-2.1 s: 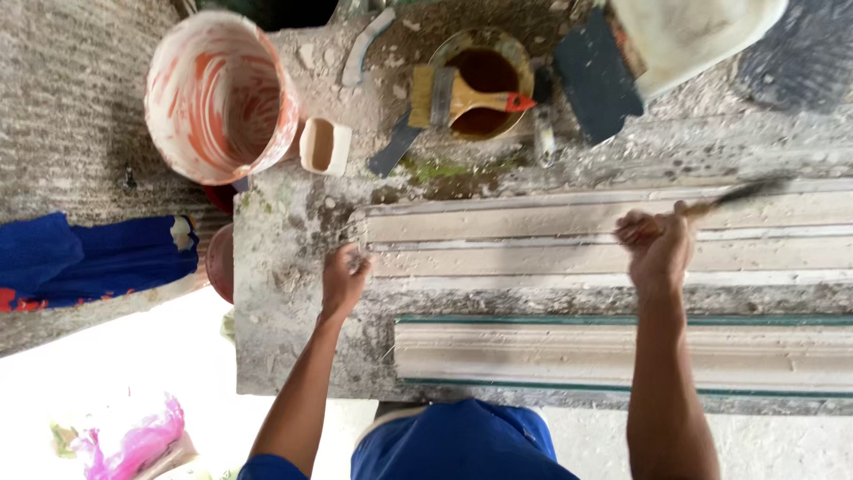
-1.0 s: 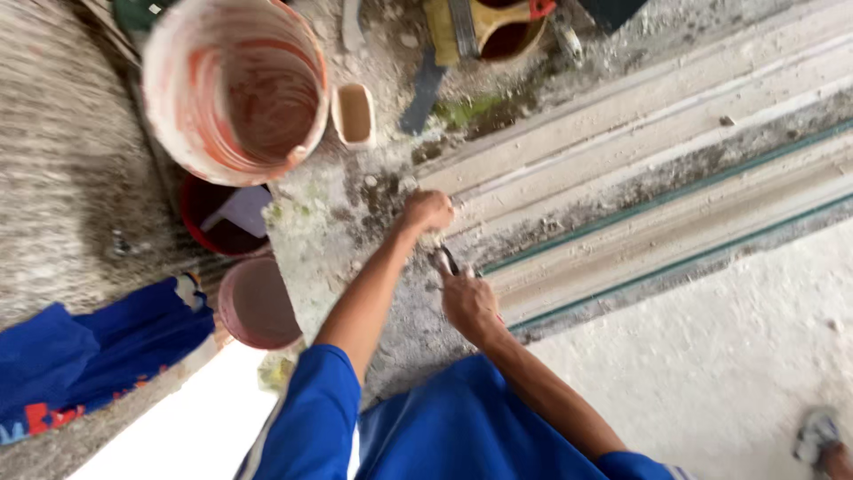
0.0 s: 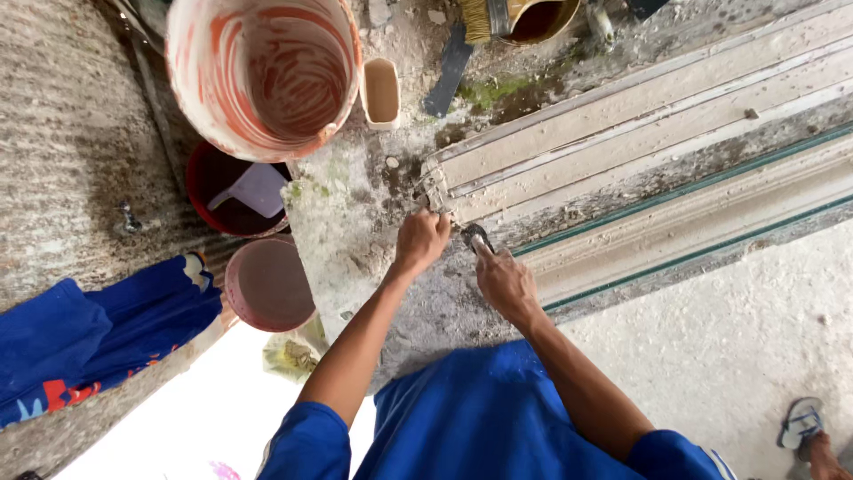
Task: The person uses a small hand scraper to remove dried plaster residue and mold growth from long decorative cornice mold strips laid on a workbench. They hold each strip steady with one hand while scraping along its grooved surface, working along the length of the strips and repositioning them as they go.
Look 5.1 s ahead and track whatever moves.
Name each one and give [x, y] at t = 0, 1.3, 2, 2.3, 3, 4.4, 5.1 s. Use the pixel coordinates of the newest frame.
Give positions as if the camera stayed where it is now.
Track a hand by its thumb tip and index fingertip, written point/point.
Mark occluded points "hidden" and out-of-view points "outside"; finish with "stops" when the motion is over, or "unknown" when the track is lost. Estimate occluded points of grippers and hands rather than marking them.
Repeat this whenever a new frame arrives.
small hand scraper with red-tipped handle: [482, 247] [467, 259] [462, 219] [454, 209] [438, 199] [447, 194] [468, 271]
left hand: [448, 218]/[437, 239] [436, 221]/[423, 235] [462, 253]/[454, 255] [414, 193]/[402, 173] [454, 160]/[447, 170] [446, 154]/[432, 164] [441, 235]/[426, 251]
right hand: [476, 254]/[472, 234] [464, 261]/[466, 263] [460, 226]/[456, 207] [448, 222]/[445, 203] [437, 217]/[430, 196] [435, 208]/[445, 214] [464, 288]/[465, 263]

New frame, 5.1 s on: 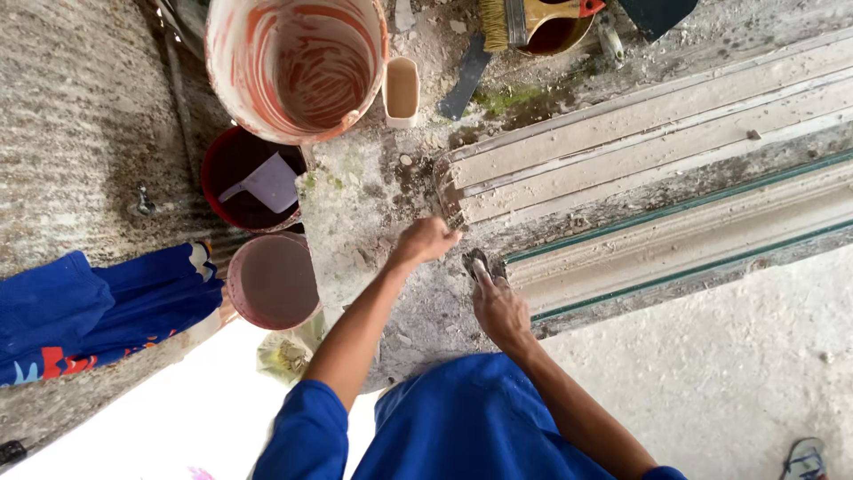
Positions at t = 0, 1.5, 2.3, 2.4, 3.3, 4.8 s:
small hand scraper with red-tipped handle: [481, 272] [452, 286] [527, 296] [523, 277] [670, 205] outside
left hand: [456, 236]/[440, 251] [355, 260]/[348, 265] [343, 301]/[339, 298] [361, 310]/[351, 299] [570, 219]/[559, 181] [798, 118]/[763, 79]
right hand: [477, 289]/[478, 264] [452, 302]/[458, 279] [529, 286]/[516, 294] [538, 254]/[514, 269] [692, 186]/[684, 182] outside

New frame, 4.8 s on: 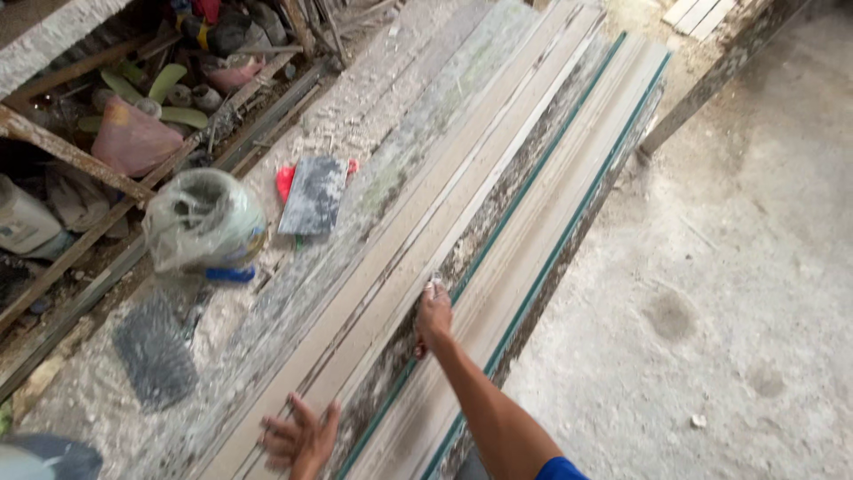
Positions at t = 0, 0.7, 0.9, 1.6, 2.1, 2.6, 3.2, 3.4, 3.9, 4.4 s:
small hand scraper with red-tipped handle: [429, 307] [466, 232] [502, 178] [551, 94] [580, 60] [604, 19] [586, 32] [576, 15] [577, 20] [568, 27]
left hand: [337, 397]/[287, 392] [365, 301]/[329, 299] [385, 272]/[352, 269] [497, 153]/[465, 136] [503, 155]/[467, 150] [547, 74]/[517, 76] [528, 31]/[503, 26] [529, 24]/[504, 19] stops
right hand: [427, 281]/[426, 283] [468, 218]/[472, 219] [501, 159]/[504, 163] [558, 71]/[555, 80] [579, 41]/[573, 51] outside/[589, 10] [590, 30]/[582, 32] [574, 16]/[566, 22] [576, 22]/[568, 19] [567, 25]/[561, 29]

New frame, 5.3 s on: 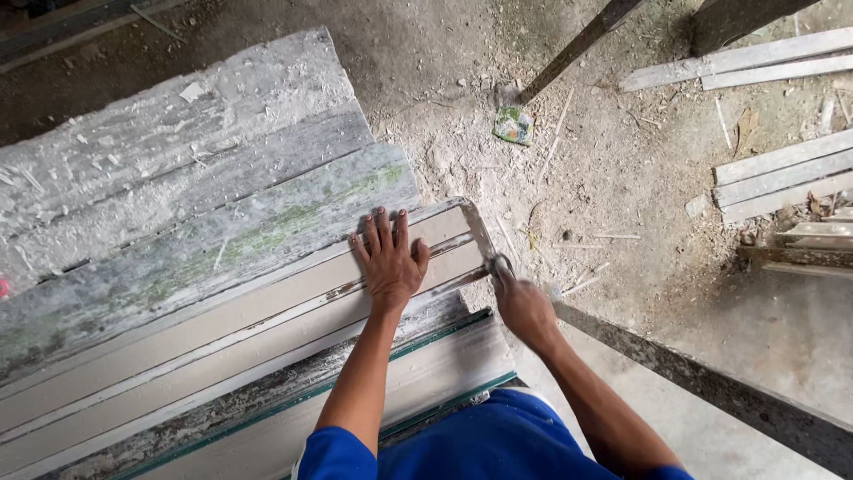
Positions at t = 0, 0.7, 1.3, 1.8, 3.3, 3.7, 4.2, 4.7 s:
small hand scraper with red-tipped handle: [504, 273] [511, 287] [488, 224] [497, 293] [486, 261] [461, 182] [339, 201] [456, 172]
left hand: [420, 241]/[401, 212] [415, 243]/[396, 213] [409, 240]/[389, 210] [400, 239]/[375, 212] [437, 253]/[396, 218] [373, 248]/[306, 242] [357, 253]/[275, 259] [351, 251]/[271, 256]
right hand: [494, 272]/[497, 254] [506, 265]/[496, 257] [472, 205]/[468, 219] [491, 281]/[483, 270] [479, 258]/[479, 240] [464, 188]/[448, 184] [332, 209]/[325, 210] [458, 172]/[439, 170]

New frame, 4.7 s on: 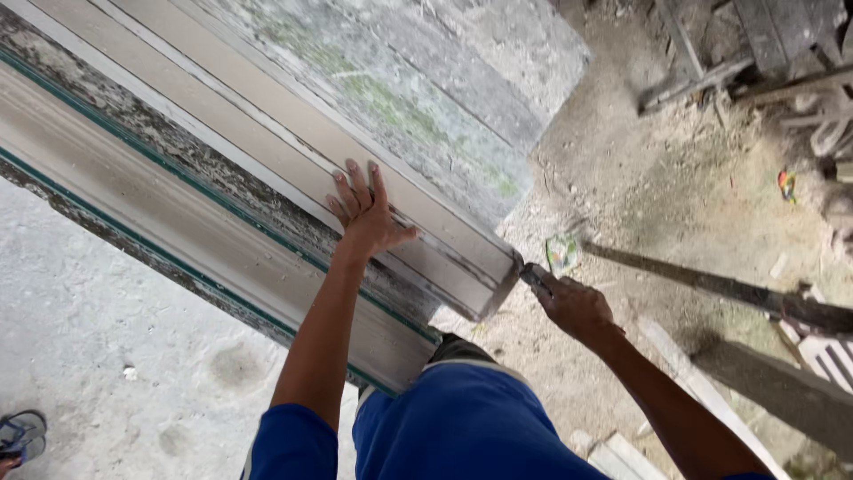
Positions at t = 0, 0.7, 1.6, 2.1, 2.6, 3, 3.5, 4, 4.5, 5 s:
small hand scraper with red-tipped handle: [541, 283] [434, 182] [492, 233] [483, 215] [458, 200] [348, 98] [498, 243] [426, 183] [347, 114] [305, 92]
left hand: [418, 231]/[371, 163] [414, 225]/[364, 155] [414, 223]/[364, 155] [415, 219]/[357, 153] [415, 216]/[355, 150] [412, 218]/[356, 151] [411, 223]/[355, 155] [408, 223]/[354, 152] [336, 185]/[305, 130] [243, 92]/[162, 18]
right hand: [543, 285]/[533, 266] [434, 197]/[434, 180] [487, 238]/[475, 213] [465, 220]/[466, 196] [453, 202]/[457, 185] [341, 100]/[352, 107] [491, 249]/[484, 224] [416, 196]/[420, 174] [342, 131]/[358, 119] [303, 107]/[319, 94]

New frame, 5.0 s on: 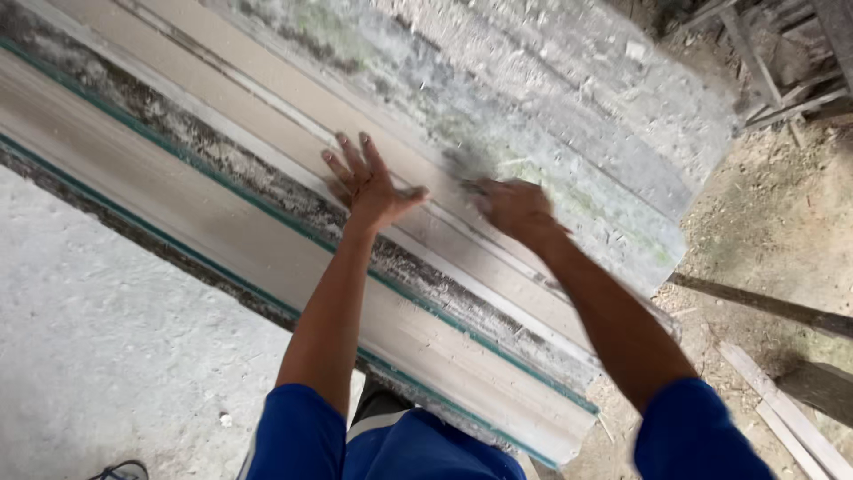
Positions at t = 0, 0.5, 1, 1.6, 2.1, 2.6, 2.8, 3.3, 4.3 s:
small hand scraper with red-tipped handle: [480, 188] [520, 223] [551, 242] [524, 217] [495, 200] [436, 155] [446, 164] [469, 163] [539, 238]
left hand: [429, 195]/[360, 136] [427, 197]/[359, 139] [358, 158]/[280, 103] [347, 149]/[265, 90] [344, 146]/[263, 89] [346, 145]/[263, 86] [346, 142]/[264, 84] [346, 141]/[263, 85] [341, 148]/[258, 89]
right hand: [482, 205]/[488, 187] [509, 231]/[514, 212] [546, 252]/[527, 225] [501, 216]/[502, 195] [480, 200]/[478, 172] [427, 164]/[427, 144] [425, 167]/[429, 146] [445, 162]/[445, 150] [532, 245]/[541, 226]

